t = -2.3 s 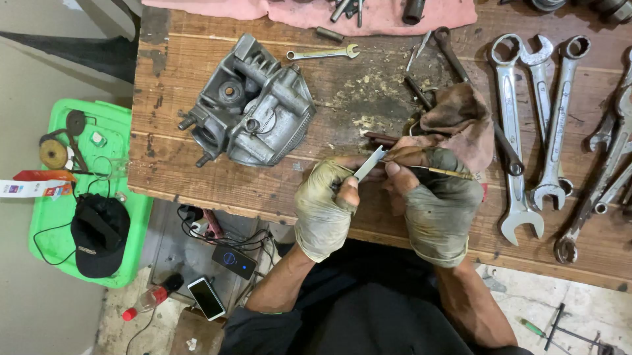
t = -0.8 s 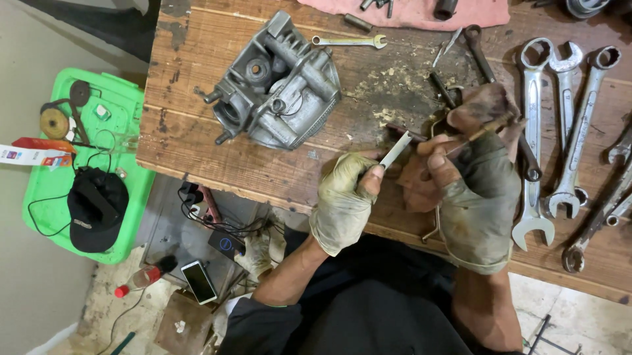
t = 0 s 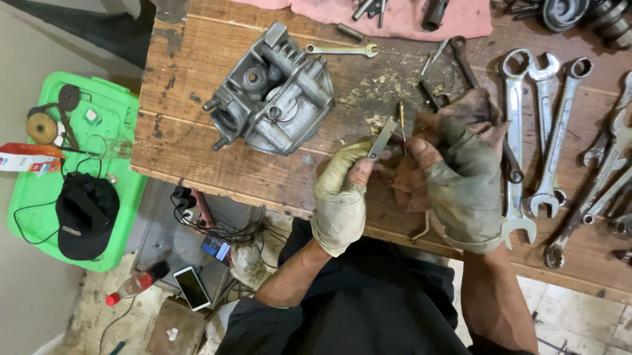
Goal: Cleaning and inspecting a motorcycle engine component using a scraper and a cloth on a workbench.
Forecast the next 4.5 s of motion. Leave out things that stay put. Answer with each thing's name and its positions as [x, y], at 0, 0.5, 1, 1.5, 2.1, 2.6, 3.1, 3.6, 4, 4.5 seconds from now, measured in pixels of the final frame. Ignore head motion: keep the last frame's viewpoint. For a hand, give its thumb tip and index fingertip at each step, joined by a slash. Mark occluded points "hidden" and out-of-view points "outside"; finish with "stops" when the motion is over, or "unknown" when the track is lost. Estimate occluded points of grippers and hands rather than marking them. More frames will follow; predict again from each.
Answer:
grey metal cylinder head: [274, 91] [274, 91] [274, 91] [274, 91] [274, 91] [274, 91] [274, 91] [274, 91] [280, 92] [288, 81]
flat silver blade: [382, 139] [395, 133] [459, 101] [507, 27] [513, 17] [521, 21] stops
thin brass scraper rod: [402, 126] [402, 126] [402, 126] [402, 126] [402, 126] [402, 126] [402, 126] [395, 121] [388, 113] [387, 111]
left hand: [368, 160]/[374, 152] [391, 145]/[389, 137] [380, 141]/[384, 123] [371, 143]/[374, 141] [365, 132]/[372, 141] [262, 213]/[268, 185] [261, 111]/[206, 77] [219, 100]/[150, 46] [250, 81]/[241, 59] [257, 62]/[260, 39]
right hand: [415, 143]/[417, 118] [379, 145]/[387, 140] [472, 112]/[463, 101] [512, 38]/[509, 35] [521, 20]/outside [485, 119]/[475, 100] [462, 132]/[477, 109] [403, 134]/[401, 114] [398, 116]/[396, 111] [406, 110]/[401, 107]

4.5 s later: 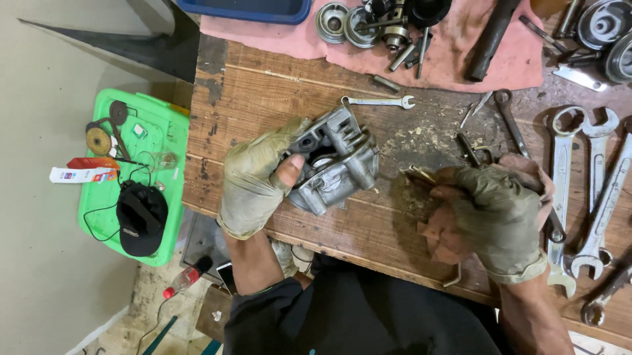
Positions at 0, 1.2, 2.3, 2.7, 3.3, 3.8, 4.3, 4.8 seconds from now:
right hand: [445, 181]/[440, 177] [391, 174]/[389, 175] [392, 172]/[395, 185] [399, 169]/[400, 182] [395, 170]/[395, 180] [395, 168]/[395, 176] [392, 170]/[392, 179] [400, 162]/[395, 172]

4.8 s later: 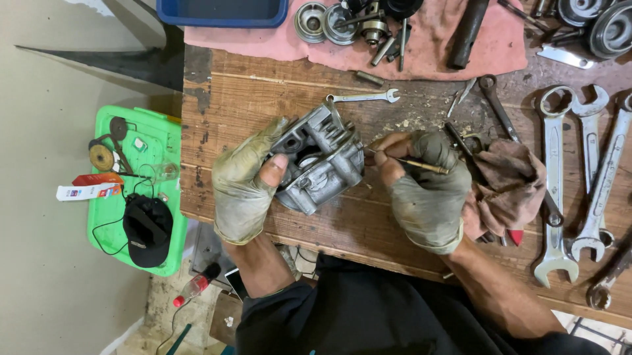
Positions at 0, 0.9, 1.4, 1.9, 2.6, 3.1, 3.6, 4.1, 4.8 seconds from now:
thin brass scraper rod: [411, 163] [412, 168] [409, 162] [406, 166] [402, 174] [404, 173] stops
right hand: [384, 156]/[380, 166] [385, 160]/[384, 171] [382, 158]/[381, 170] [371, 165]/[378, 174] [371, 167]/[378, 177] [376, 164]/[381, 174] [372, 166]/[385, 183] [373, 172]/[385, 178] [374, 168]/[381, 177]

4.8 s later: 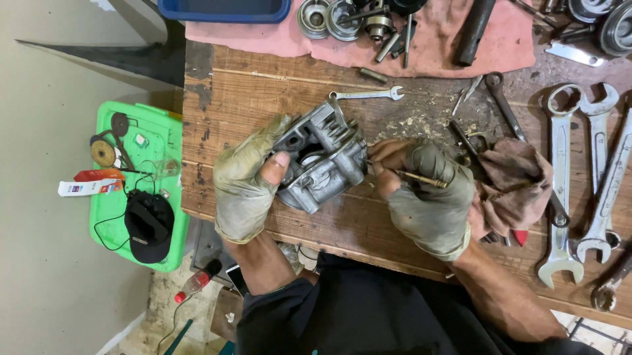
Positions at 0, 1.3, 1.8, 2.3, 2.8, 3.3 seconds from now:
thin brass scraper rod: [411, 175] [416, 164] [429, 146] [393, 158] stops
left hand: [289, 153]/[283, 121] [289, 150]/[284, 123] [287, 151]/[282, 122] [280, 160]/[272, 130] stops
right hand: [376, 166]/[384, 175] [380, 160]/[386, 177] [407, 163]/[408, 133] [411, 180]/[444, 161] [410, 183]/[399, 166] [393, 180]/[377, 172]

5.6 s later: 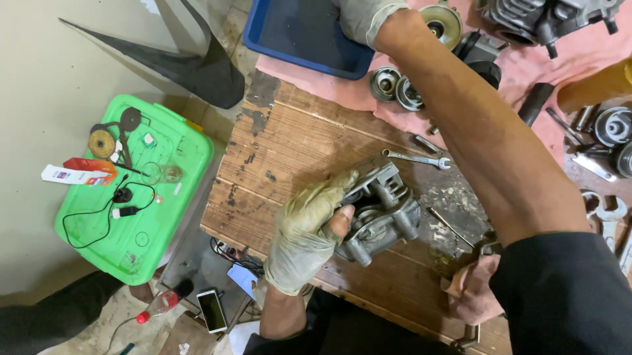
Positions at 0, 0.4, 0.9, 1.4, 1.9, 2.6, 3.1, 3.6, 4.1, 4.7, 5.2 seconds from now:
small dark scrap of sandpaper: hidden [392, 62] [411, 212] [420, 208] [430, 205] [415, 211] hidden hidden hidden hidden [437, 189]

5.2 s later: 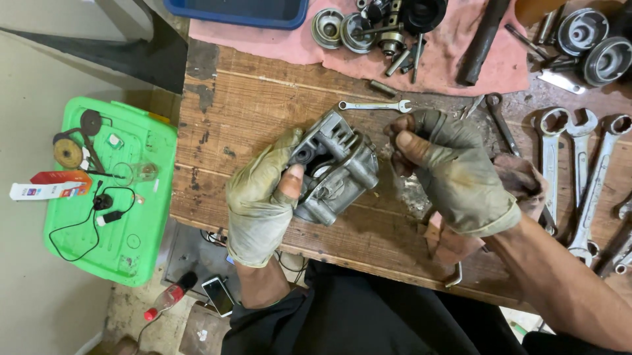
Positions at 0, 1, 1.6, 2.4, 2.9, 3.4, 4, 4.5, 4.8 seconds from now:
grey metal cylinder head: [331, 168] [331, 171] [328, 180] [329, 185] [333, 184] [326, 184] [330, 184] [337, 185] [335, 185]
small dark scrap of sandpaper: [390, 132] [394, 132] [385, 185] [370, 180] hidden hidden hidden hidden hidden
left hand: [297, 164]/[295, 138] [296, 167]/[298, 140] [288, 197]/[282, 172] [305, 213]/[293, 185] [307, 199]/[298, 172] [292, 201]/[282, 176] [297, 198]/[290, 172] [306, 194]/[300, 169] [308, 199]/[304, 174]
right hand: [399, 140]/[395, 131] [389, 144]/[402, 137] [390, 184]/[399, 170] [369, 186]/[371, 179] [370, 191]/[373, 181] [373, 174]/[373, 170] [361, 188]/[368, 177] [363, 191]/[373, 182] [372, 187]/[377, 187]

